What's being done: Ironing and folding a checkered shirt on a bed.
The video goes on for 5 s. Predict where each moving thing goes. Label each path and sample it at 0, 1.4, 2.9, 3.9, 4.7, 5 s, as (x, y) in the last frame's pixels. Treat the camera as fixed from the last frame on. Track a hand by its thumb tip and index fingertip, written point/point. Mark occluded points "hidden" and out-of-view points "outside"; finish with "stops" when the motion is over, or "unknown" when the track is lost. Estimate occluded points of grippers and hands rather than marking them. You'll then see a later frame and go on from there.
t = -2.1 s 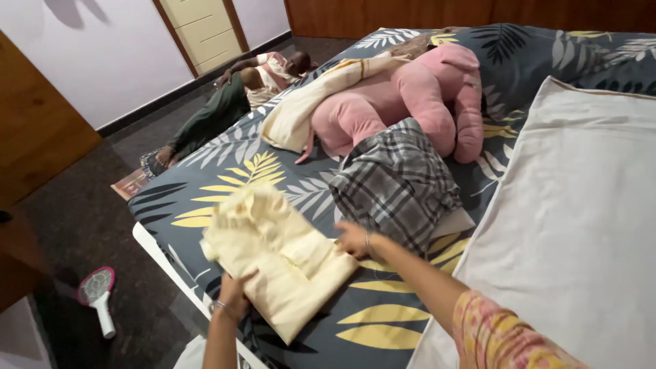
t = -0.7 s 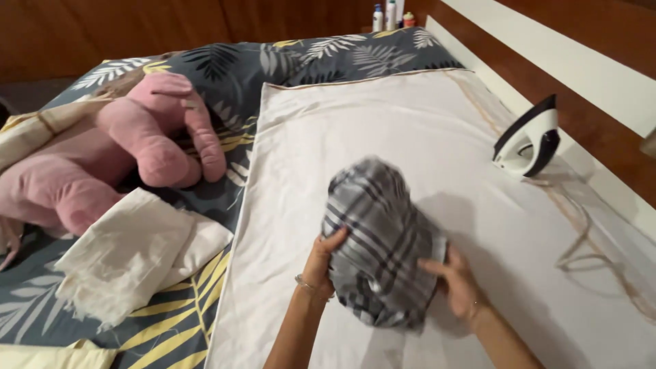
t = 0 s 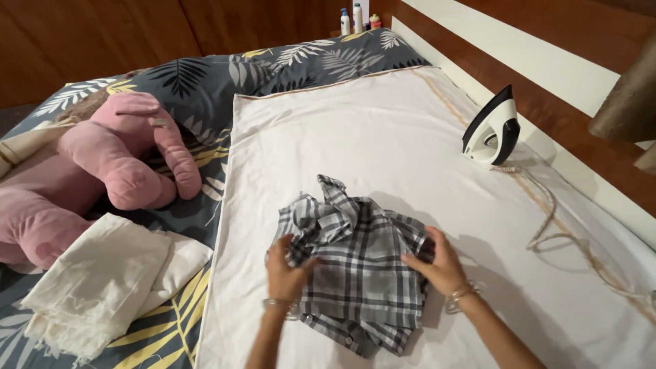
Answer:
grey checkered shirt: (357, 269) (313, 237) (304, 240) (336, 259) (325, 261) (328, 265)
left hand: (316, 260)/(290, 234) (236, 249)/(228, 239) (242, 295)/(226, 282) (317, 281)/(305, 249) (281, 306)/(269, 302) (284, 299)/(287, 277)
right hand: (403, 259)/(419, 232) (459, 212)/(456, 199) (410, 240)/(421, 201) (382, 335)/(359, 322) (352, 286)/(358, 236) (329, 278)/(323, 273)

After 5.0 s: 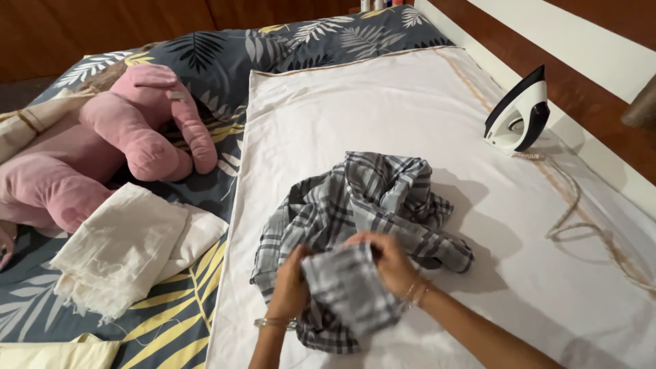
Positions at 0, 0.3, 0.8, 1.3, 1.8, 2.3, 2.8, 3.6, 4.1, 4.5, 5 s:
grey checkered shirt: (346, 241) (338, 221) (339, 227) (331, 244) (338, 237) (363, 229) (345, 250) (314, 47) (377, 214) (352, 64) (351, 166)
left hand: (303, 270)/(307, 250) (368, 272)/(358, 232) (297, 284)/(294, 272) (334, 244)/(316, 209) (364, 272)/(360, 243) (333, 254)/(325, 201) (314, 277)/(301, 266) (255, 103)/(260, 92) (285, 220)/(290, 196) outside (294, 235)/(303, 228)
right hand: (350, 253)/(344, 248) (363, 196)/(375, 195) (405, 209)/(440, 180) (364, 265)/(355, 234) (433, 212)/(434, 188) (461, 207)/(448, 190) (403, 222)/(398, 214) (440, 95)/(436, 84) (475, 191)/(468, 192) (452, 43)/(450, 29) (439, 202)/(430, 201)

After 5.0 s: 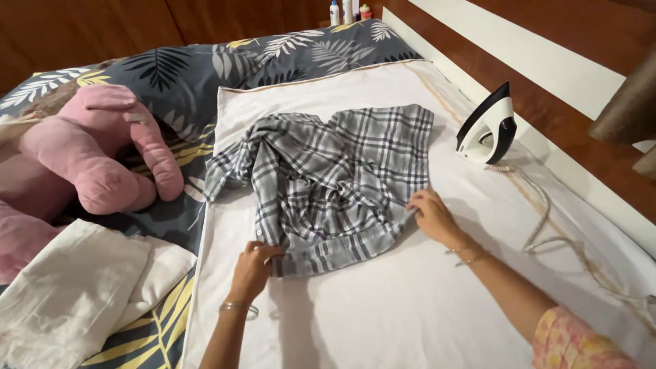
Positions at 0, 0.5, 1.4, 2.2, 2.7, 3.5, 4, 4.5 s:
grey checkered shirt: (328, 184) (327, 190) (336, 187) (337, 163) (334, 161) (329, 157) (344, 191) (332, 197)
white and black iron: (488, 128) (488, 128) (488, 128) (484, 93) (461, 91) (493, 167) (529, 267) (471, 272)
left hand: (272, 260)/(281, 251) (279, 263)/(260, 245) (385, 262)/(395, 242) (404, 249)/(406, 231) unknown
right hand: (417, 216)/(408, 215) (409, 217)/(410, 214) (429, 231)/(430, 230) (482, 106)/(504, 83) (475, 117)/(474, 103) (496, 193)/(497, 161) (492, 247)/(524, 247) (440, 273)/(459, 244)

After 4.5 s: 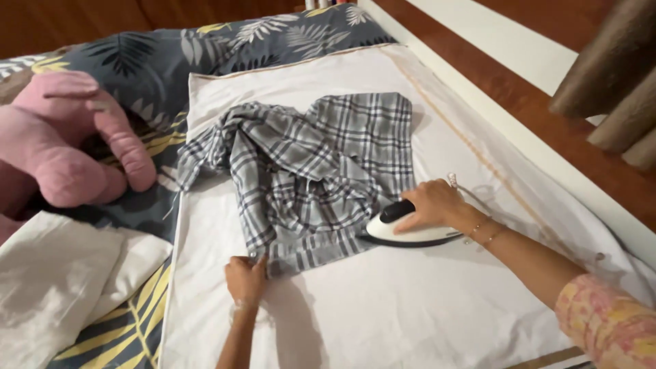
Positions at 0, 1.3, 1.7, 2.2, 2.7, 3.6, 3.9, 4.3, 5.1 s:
grey checkered shirt: (302, 174) (287, 181) (287, 181) (287, 181) (287, 181) (290, 178) (284, 180) (285, 182) (287, 184)
white and black iron: (412, 224) (276, 267) (279, 279) (276, 275) (321, 258) (325, 253) (285, 267) (269, 271) (300, 280)
left hand: (263, 257)/(253, 262) (213, 273)/(220, 264) (189, 279)/(202, 269) (191, 278)/(206, 267) (212, 275)/(215, 271) (267, 276)/(251, 253) (249, 286)/(220, 259) (249, 287)/(214, 263) (248, 291)/(215, 264)
right hand: (399, 236)/(415, 211) (269, 279)/(290, 244) (277, 290)/(298, 257) (268, 282)/(292, 251) (324, 264)/(338, 236) (325, 260)/(347, 230) (284, 268)/(310, 242) (266, 271)/(288, 247) (298, 283)/(328, 260)

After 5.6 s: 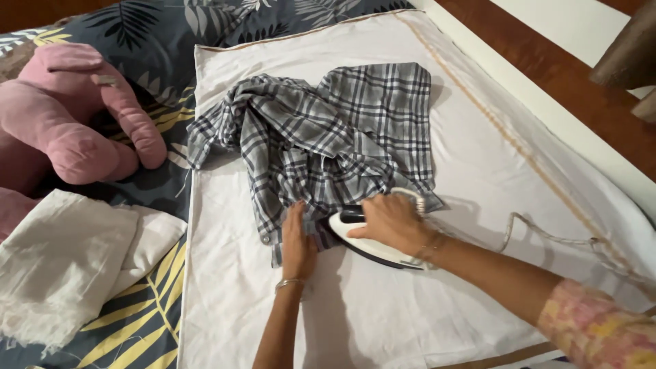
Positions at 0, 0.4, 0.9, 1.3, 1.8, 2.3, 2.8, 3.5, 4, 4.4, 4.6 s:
grey checkered shirt: (316, 149) (325, 148) (329, 146) (335, 137) (322, 148) (292, 103) (346, 147) (354, 162) (345, 161) (337, 157) (335, 155)
white and black iron: (379, 239) (478, 209) (511, 190) (538, 200) (538, 200) (538, 200) (538, 200) (494, 194) (449, 211) (384, 217) (346, 228)
left hand: (303, 240)/(299, 205) (329, 226)/(306, 202) (304, 226)/(262, 233) (324, 212)/(315, 198) (316, 210)/(319, 202) (162, 64)/(153, 25) (273, 220)/(295, 210) (264, 239)/(262, 241) (272, 222)/(273, 216) (259, 241)/(256, 210) (267, 247)/(254, 212)
right hand: (347, 236)/(376, 216) (436, 204)/(471, 195) (465, 173)/(490, 160) (324, 194)/(328, 186) (396, 130)/(385, 127) (404, 13)/outside (416, 178)/(418, 184) (462, 161)/(497, 154) (429, 216)/(451, 191) (373, 226)/(394, 196) (334, 234)/(355, 203)

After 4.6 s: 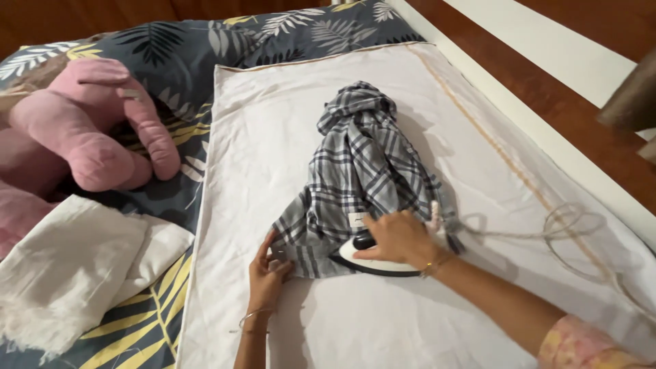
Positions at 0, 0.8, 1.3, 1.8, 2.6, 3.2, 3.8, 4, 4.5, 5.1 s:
grey checkered shirt: (364, 179) (370, 183) (370, 183) (370, 183) (370, 183) (372, 193) (354, 190) (365, 273) (364, 273) (355, 275)
white and black iron: (384, 254) (322, 275) (332, 280) (474, 236) (353, 265) (546, 236) (558, 237) stops
left hand: (285, 267)/(275, 230) (250, 275)/(242, 253) (249, 278)/(244, 255) (256, 274)/(256, 256) (260, 271)/(262, 256) (274, 269)/(262, 243) (223, 237)/(219, 226) (213, 215)/(216, 217) (328, 269)/(298, 246) (263, 257)/(274, 263)
right hand: (357, 257)/(378, 228) (292, 276)/(320, 254) (303, 283)/(327, 259) (444, 240)/(456, 222) (321, 273)/(342, 247) (501, 215)/(529, 205) (456, 227)/(442, 224) (464, 192)/(457, 193) (397, 243)/(411, 221) (428, 270)/(447, 284)

